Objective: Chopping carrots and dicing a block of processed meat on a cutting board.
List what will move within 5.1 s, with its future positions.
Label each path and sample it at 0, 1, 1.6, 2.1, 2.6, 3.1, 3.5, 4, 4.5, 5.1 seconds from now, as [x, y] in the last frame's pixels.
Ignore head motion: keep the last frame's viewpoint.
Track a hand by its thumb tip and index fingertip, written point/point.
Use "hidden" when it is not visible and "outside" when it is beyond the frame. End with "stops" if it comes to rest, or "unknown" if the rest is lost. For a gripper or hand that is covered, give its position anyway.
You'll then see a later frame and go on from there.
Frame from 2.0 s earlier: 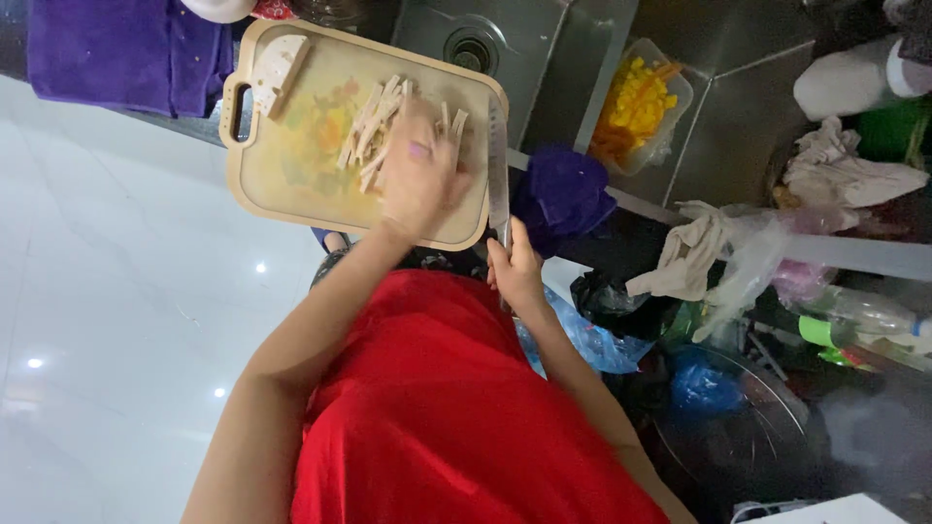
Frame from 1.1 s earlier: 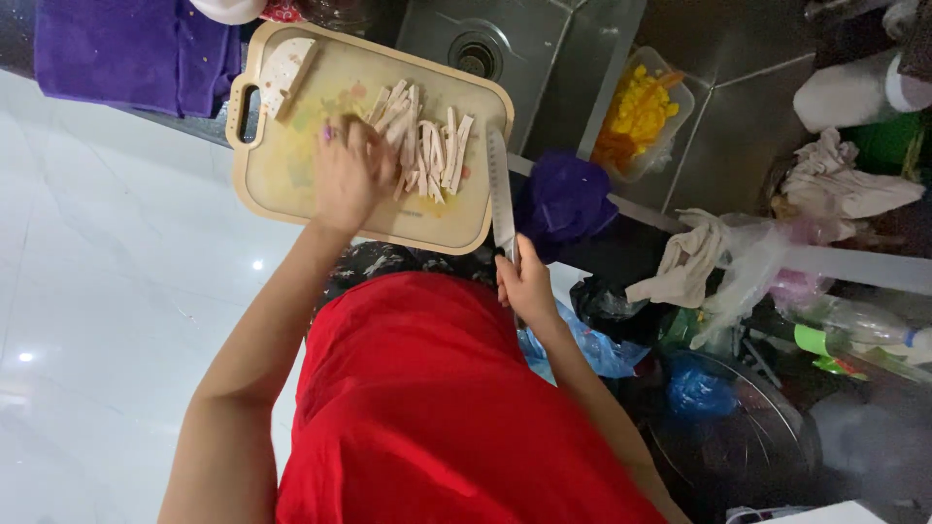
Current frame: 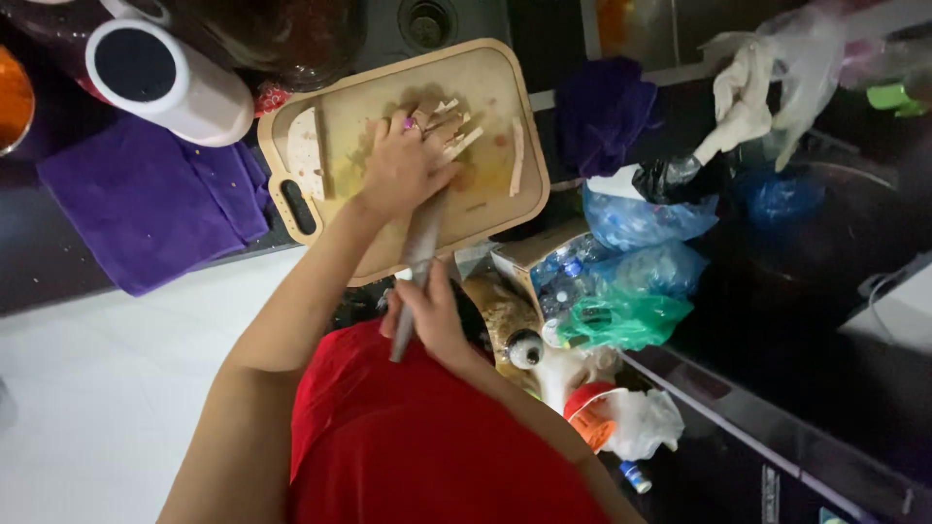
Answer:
steel kitchen knife: [421, 250] [566, 220] [514, 185] [501, 144] [489, 128] [487, 137] [483, 134] [482, 134] [478, 129] [467, 144]
bunch of cut pale processed meat: [434, 138] [450, 155] [438, 162] [441, 136] [448, 128] [444, 136] [444, 135] [443, 138] [451, 133] [449, 130]
left hand: [454, 169]/[445, 125] [516, 141]/[517, 124] [440, 122]/[426, 106] [462, 192]/[466, 124] [472, 166]/[462, 114] [468, 168]/[461, 117] [470, 167]/[460, 113] [468, 171]/[453, 112] [465, 178]/[452, 119] [455, 156]/[446, 128]
right hand: [406, 285]/[414, 272] [549, 258]/[553, 254] [519, 231]/[525, 203] [509, 213]/[516, 163] [503, 204]/[505, 153] [504, 205]/[506, 154] [500, 205]/[501, 149] [502, 199]/[500, 144] [493, 200]/[491, 147] [487, 217]/[483, 167]

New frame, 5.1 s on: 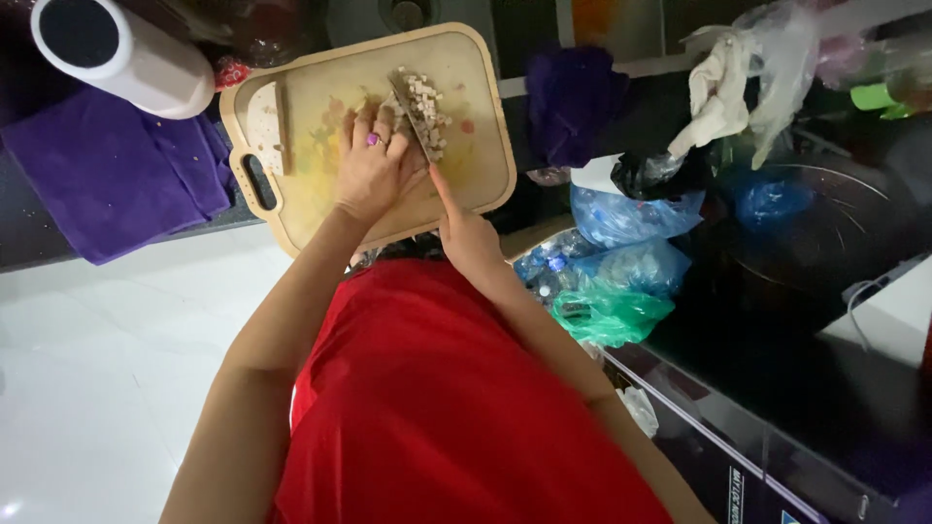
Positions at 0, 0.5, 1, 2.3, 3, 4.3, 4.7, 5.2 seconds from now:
steel kitchen knife: [422, 143] [412, 152] [416, 151] [413, 148] [396, 158] [384, 169] [370, 159] [366, 160]
bunch of cut pale processed meat: [405, 128] [397, 131] [398, 136] [406, 128] [390, 136] [383, 149] [379, 141] [381, 140]
left hand: [412, 155]/[401, 126] [396, 138]/[382, 126] [385, 128]/[366, 111] [391, 131]/[378, 122] [370, 136]/[360, 133] [342, 145]/[338, 143] stops
right hand: [445, 216]/[438, 165] [436, 219]/[428, 166] [438, 222]/[432, 165] [441, 218]/[432, 164] [431, 228]/[419, 175] [421, 233]/[404, 182] [409, 219]/[390, 171] [406, 217]/[380, 170]

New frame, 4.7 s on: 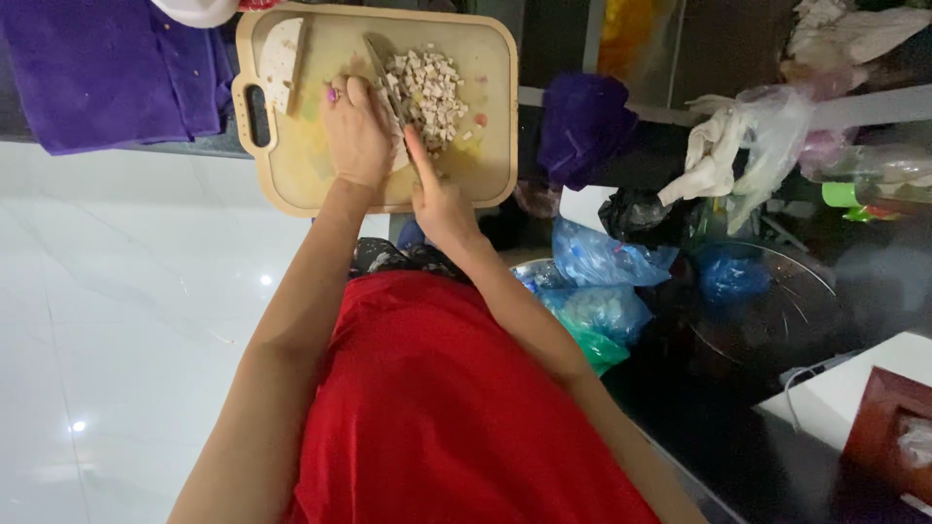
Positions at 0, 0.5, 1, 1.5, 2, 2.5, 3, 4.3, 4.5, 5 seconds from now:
steel kitchen knife: [400, 116] [395, 116] [389, 121] [393, 131] [389, 136] [390, 134] [391, 138] [384, 145] stops
left hand: [376, 99]/[367, 89] [371, 94]/[363, 91] [374, 113]/[368, 104] [368, 113]/[364, 110] [366, 143]/[363, 121] [380, 163]/[371, 135] [375, 160]/[371, 139] [367, 154]/[364, 140] [368, 155]/[365, 141] [353, 156]/[354, 139]
right hand: [421, 188]/[417, 135] [419, 185]/[408, 130] [418, 192]/[403, 136] [423, 192]/[405, 137] [424, 202]/[404, 149] [425, 202]/[407, 150] [424, 204]/[404, 151] [421, 207]/[400, 157] [417, 202]/[397, 151] [423, 209]/[402, 160]

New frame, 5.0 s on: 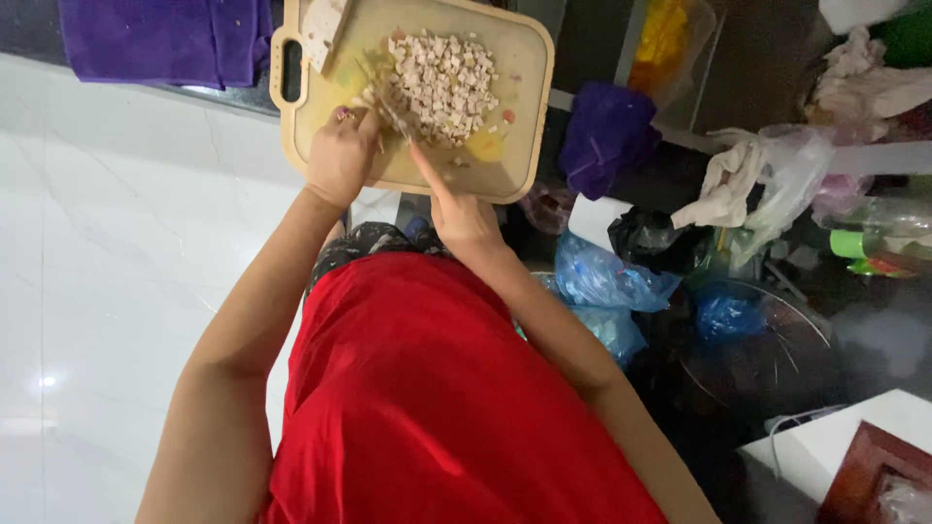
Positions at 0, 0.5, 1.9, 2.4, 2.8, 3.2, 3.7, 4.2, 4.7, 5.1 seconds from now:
steel kitchen knife: [403, 131] [397, 140] [398, 147] [390, 149] [396, 154] [388, 142] [415, 129] [450, 151] [496, 195] [542, 231]
bunch of cut pale processed meat: [435, 87] [436, 87] [439, 83] [434, 86] [434, 76] [434, 76] [434, 74] [445, 94] [482, 121] [481, 134]
left hand: [370, 138]/[373, 121] [370, 134]/[370, 129] [367, 129]/[367, 123] [360, 128]/[344, 101] [363, 123]/[354, 116] [360, 118]/[355, 106] [363, 119]/[377, 100] [389, 119]/[422, 76] [453, 181]/[509, 168] [432, 140]/[473, 105]
right hand: [434, 199]/[419, 148] [426, 203]/[415, 153] [428, 212]/[416, 162] [423, 209]/[414, 160] [410, 197]/[424, 189] [405, 188]/[413, 187] [410, 171]/[414, 178] [441, 191]/[444, 189] [503, 244]/[525, 220] [536, 256]/[552, 240]

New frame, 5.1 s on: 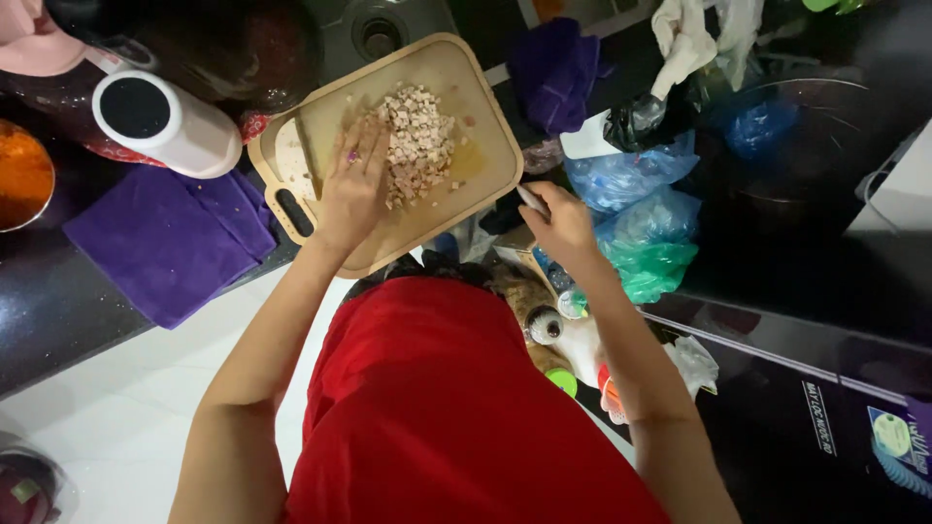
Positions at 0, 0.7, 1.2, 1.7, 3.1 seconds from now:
steel kitchen knife: [513, 185] [468, 141] [471, 151] [460, 137] [508, 120]
bunch of cut pale processed meat: [411, 144] [399, 137] [428, 109] [414, 103] [440, 102]
left hand: [378, 175]/[385, 128] [374, 128]/[363, 90] [472, 91]/[432, 41] [463, 69]/[450, 49] [475, 105]/[469, 89]
right hand: [522, 209]/[526, 186] [486, 167]/[489, 144] [470, 184]/[470, 193] [456, 166]/[452, 173] [518, 156]/[514, 165]

